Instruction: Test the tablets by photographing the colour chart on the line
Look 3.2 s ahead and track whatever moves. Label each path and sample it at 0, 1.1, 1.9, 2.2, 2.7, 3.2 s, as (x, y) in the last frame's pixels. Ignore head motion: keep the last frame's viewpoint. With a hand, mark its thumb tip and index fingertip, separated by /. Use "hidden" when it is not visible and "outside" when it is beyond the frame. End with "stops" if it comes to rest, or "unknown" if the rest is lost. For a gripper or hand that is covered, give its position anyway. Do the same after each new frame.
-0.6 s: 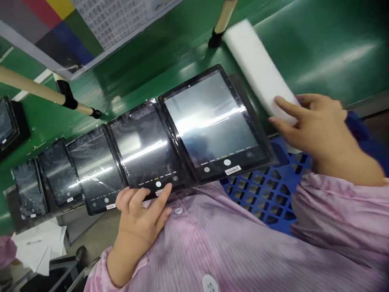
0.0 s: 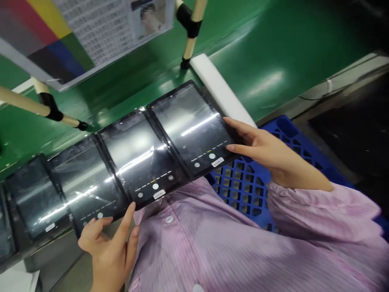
black tablet: (85, 185) (89, 189) (88, 121) (97, 114) (96, 111) (101, 153)
left hand: (134, 222)/(133, 202) (41, 224)/(52, 208) (38, 233)/(11, 202) (142, 179)/(7, 202) (148, 175)/(23, 187) (53, 208)/(32, 184)

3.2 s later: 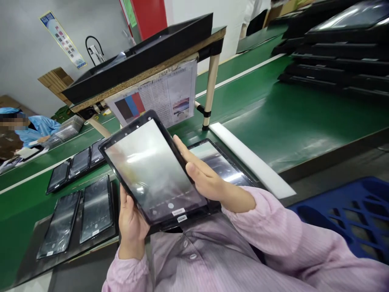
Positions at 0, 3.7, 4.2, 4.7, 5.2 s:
black tablet: (152, 172) (129, 206) stops
black tray of three tablets: (79, 164) (62, 187) (64, 220) stops
left hand: (130, 191)/(122, 179) (45, 205)/(53, 200) (53, 241)/(63, 237) (113, 235)/(116, 230) (162, 228)/(174, 234)

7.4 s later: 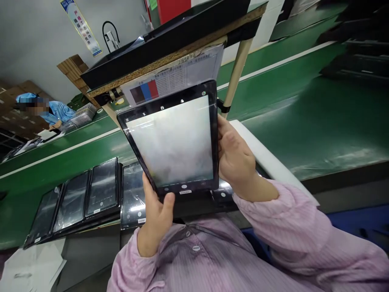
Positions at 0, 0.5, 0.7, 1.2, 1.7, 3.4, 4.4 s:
black tablet: (173, 140) (174, 143) (175, 142) (175, 143) (183, 170) (179, 181) (179, 181)
black tablet: (224, 191) (224, 191) (224, 191) (224, 191) (224, 191) (259, 174) (181, 144)
left hand: (168, 190)/(142, 169) (184, 185)/(144, 171) (189, 187)/(144, 172) (168, 188)/(146, 169) (149, 187)/(144, 175) (220, 195)/(213, 175) (188, 188)/(146, 169)
right hand: (229, 127)/(204, 112) (214, 124)/(197, 132) (217, 124)/(201, 136) (219, 124)/(195, 126) (217, 155)/(205, 115) (296, 118)/(284, 109) (236, 106)/(201, 126)

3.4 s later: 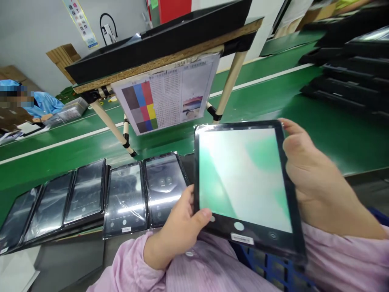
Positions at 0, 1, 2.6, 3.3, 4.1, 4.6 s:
black tablet: (244, 187) (171, 152) (182, 173) (221, 177) (213, 177) (213, 177)
left hand: (207, 206)/(201, 184) (176, 196)/(132, 176) (144, 188)/(140, 173) unknown
right hand: (283, 134)/(271, 123) (228, 117)/(192, 134) (232, 148)/(207, 111) (244, 137)/(224, 136) (229, 178)/(216, 166) (198, 189)/(190, 180)

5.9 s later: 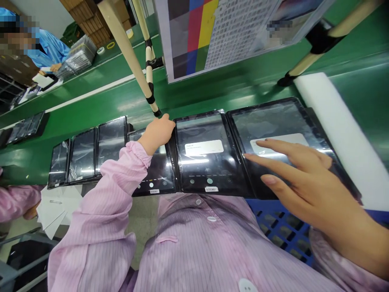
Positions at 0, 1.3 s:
left hand: (166, 131)/(170, 132) (154, 171)/(156, 163)
right hand: (261, 174)/(247, 158) (244, 161)/(230, 154)

